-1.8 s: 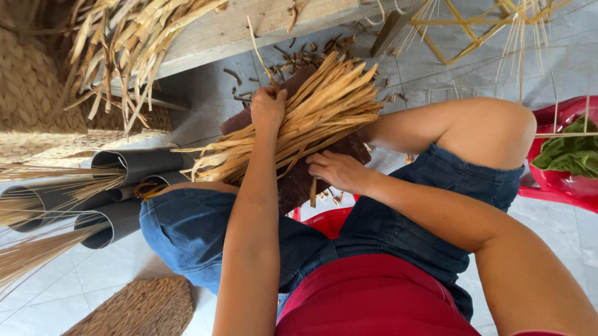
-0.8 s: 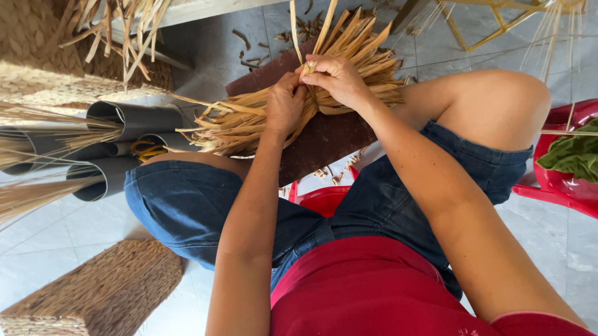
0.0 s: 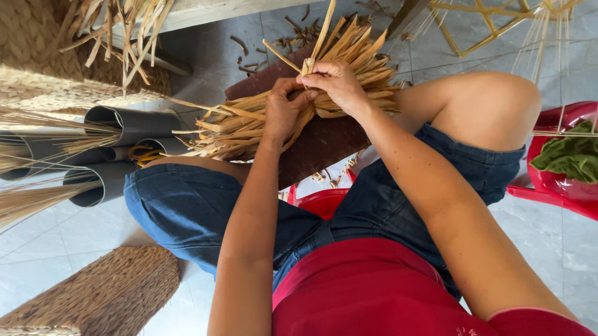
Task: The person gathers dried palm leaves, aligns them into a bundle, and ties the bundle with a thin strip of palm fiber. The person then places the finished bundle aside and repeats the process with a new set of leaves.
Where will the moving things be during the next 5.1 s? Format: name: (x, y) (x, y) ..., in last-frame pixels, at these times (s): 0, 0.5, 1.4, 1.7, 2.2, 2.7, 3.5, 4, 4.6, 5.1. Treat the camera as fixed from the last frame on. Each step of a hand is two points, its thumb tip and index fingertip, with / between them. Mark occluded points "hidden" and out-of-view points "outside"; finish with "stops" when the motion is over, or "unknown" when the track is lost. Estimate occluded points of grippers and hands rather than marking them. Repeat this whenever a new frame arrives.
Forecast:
thin palm fiber strip: (308, 75) (309, 72) (312, 95) (313, 96) (312, 101) (312, 98) (309, 99) (314, 103) (315, 109) hidden
left hand: (314, 93)/(307, 85) (313, 90)/(309, 92) (312, 93)/(310, 89) (311, 94)/(309, 88) (310, 96)/(311, 91) (294, 91)/(297, 82) (297, 95)/(303, 89) (311, 98)/(307, 91) (326, 66)/(296, 41) (336, 126)/(333, 53)
right hand: (303, 79)/(299, 77) (318, 82)/(323, 75) (307, 86)/(319, 100) (307, 80)/(314, 74) (310, 106)/(318, 103) (311, 78)/(315, 70) (318, 97)/(317, 86) (314, 92)/(312, 74) (351, 133)/(346, 136) (338, 130)/(333, 101)

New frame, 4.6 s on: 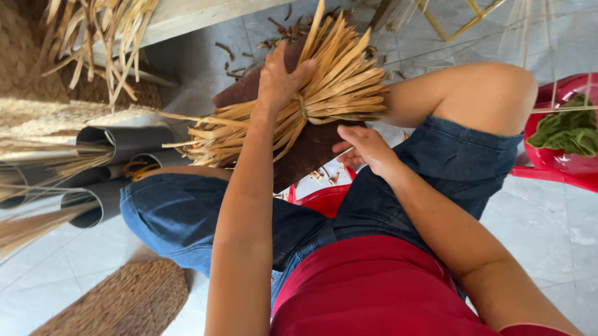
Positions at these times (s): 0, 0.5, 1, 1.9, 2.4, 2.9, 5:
large bundle of dried palm leaves: (292, 105) (298, 104) outside (339, 306) (313, 249) (305, 234) (298, 170)
left hand: (312, 64)/(279, 42) (324, 125)/(315, 51) outside/(89, 281) (369, 310)/(304, 218) (380, 252)/(328, 190) (364, 244)/(308, 160) (355, 216)/(331, 126)
right hand: (344, 130)/(340, 133) (329, 128)/(321, 99) outside/(198, 242) outside/(337, 252) (319, 275)/(328, 256) (295, 267)/(301, 260) outside

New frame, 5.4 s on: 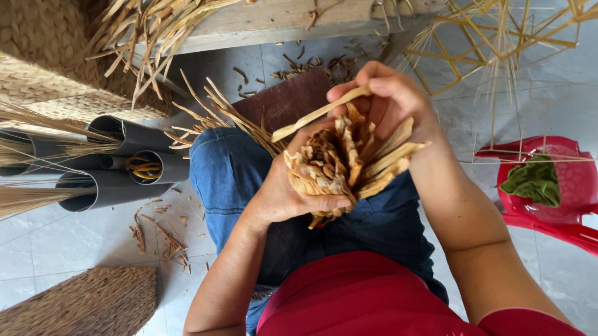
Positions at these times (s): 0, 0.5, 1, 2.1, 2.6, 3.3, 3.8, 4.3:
large bundle of dried palm leaves: (322, 166) (331, 177) (331, 177) (331, 177) (331, 177) (336, 171) (334, 180) (337, 196)
thin palm fiber strip: (322, 111) (319, 118) (315, 128) (319, 123) (386, 206) (352, 218) (351, 209) (345, 236)
left hand: (348, 206)/(335, 128) (291, 215)/(257, 121) (209, 194)/(206, 180) (335, 234)/(336, 225) (336, 239)/(352, 224) (348, 237)/(342, 216) (306, 243)/(304, 225) (280, 257)/(302, 247)
right hand: (375, 80)/(367, 87) (401, 93)/(391, 96) (462, 99)/(458, 103) (474, 141)/(459, 141) (374, 253)/(381, 236) (348, 247)/(352, 246) (438, 173)/(414, 185) (454, 192)/(426, 216)

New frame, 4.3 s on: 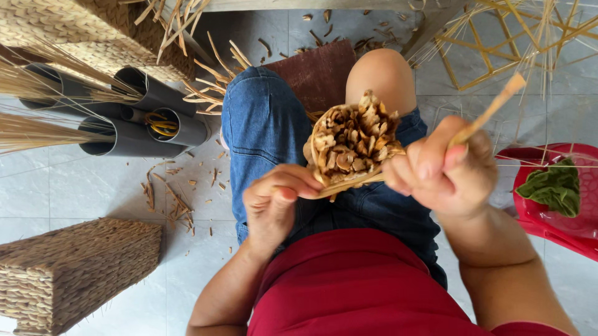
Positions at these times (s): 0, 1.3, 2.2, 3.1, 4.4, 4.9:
large bundle of dried palm leaves: (350, 142) (342, 183) (339, 179) (341, 197) (352, 192) (346, 191)
thin palm fiber strip: (353, 183) (355, 197) (311, 143) (316, 194) (332, 184) (321, 184)
left hand: (286, 196)/(308, 195) (265, 249)/(262, 276) (241, 162)/(259, 198) (301, 166)/(306, 124) (323, 178)/(334, 185) (321, 183)/(326, 176)
right hand: (473, 142)/(439, 168) (465, 267)/(443, 277) (312, 127)/(314, 151) (319, 180)/(316, 184) (286, 162)/(281, 159) (337, 201)/(330, 192)

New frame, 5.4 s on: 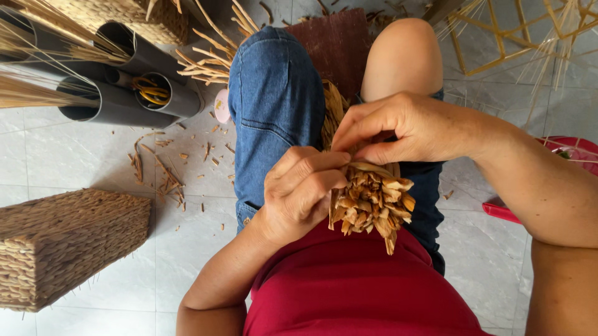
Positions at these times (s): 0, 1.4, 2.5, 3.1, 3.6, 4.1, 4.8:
large bundle of dried palm leaves: (360, 173) (354, 170) outside outside outside outside outside
thin palm fiber strip: (353, 166) (358, 185) hidden hidden hidden hidden hidden
left hand: (343, 176)/(340, 175) (324, 212)/(325, 202) (378, 32)/outside outside outside (438, 86)/(440, 17) (398, 136)/(442, 77)
right hand: (362, 160)/(340, 154) (383, 178)/(369, 169) (372, 50)/outside (341, 18)/outside (350, 26)/outside (485, 7)/outside unknown

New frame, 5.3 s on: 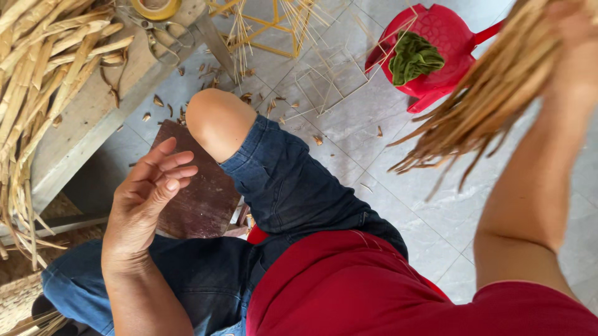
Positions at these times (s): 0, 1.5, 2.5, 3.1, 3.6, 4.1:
large bundle of dried palm leaves: (509, 65) (339, 34) outside stops
handful of loose dried palm leaves: hidden hidden (11, 63) outside outside outside
left hand: (179, 182)/(175, 143) (197, 185)/(181, 161) (146, 171)/(125, 148) (133, 176)/(110, 156) (108, 161)/(88, 141) outside
right hand: (555, 14)/outside (379, 47)/(383, 33) (59, 74)/(5, 38) (25, 79)/outside unknown

